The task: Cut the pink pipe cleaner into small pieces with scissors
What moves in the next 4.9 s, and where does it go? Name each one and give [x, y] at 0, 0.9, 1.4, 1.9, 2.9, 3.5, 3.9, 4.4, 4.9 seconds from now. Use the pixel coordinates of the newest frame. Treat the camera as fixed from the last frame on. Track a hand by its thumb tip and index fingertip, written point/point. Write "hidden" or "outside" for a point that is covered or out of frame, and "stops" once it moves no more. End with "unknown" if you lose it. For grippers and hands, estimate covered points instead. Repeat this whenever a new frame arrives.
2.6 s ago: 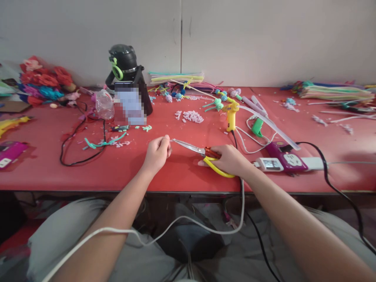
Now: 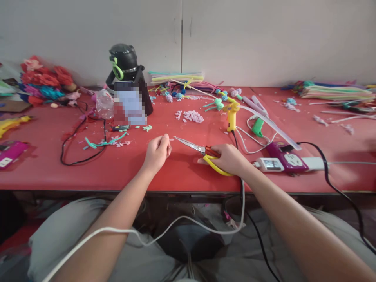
short pink pipe cleaner piece: hidden hidden hidden hidden [173, 132] [171, 143] [169, 142] [170, 139] [170, 138]
left hand: [168, 135]/[167, 149] [156, 132]/[150, 147] [173, 117]/[173, 116] [181, 116]/[176, 118] [174, 137]/[171, 135] [168, 142]/[168, 151] [165, 139]/[167, 150] [167, 137]/[169, 150] [168, 138]/[170, 149]

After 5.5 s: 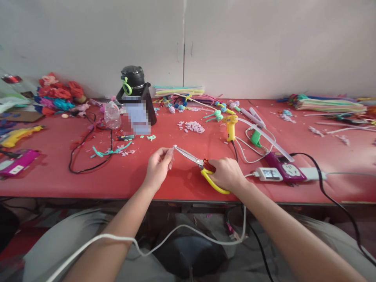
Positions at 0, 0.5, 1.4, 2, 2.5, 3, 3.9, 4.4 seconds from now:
yellow and red handled scissors: [203, 163] [201, 162] [202, 163] [212, 155] [208, 163] stops
right hand: [205, 170]/[213, 173] [204, 168]/[210, 172] [206, 168]/[212, 171] [205, 163]/[224, 164] [202, 173]/[222, 172] stops

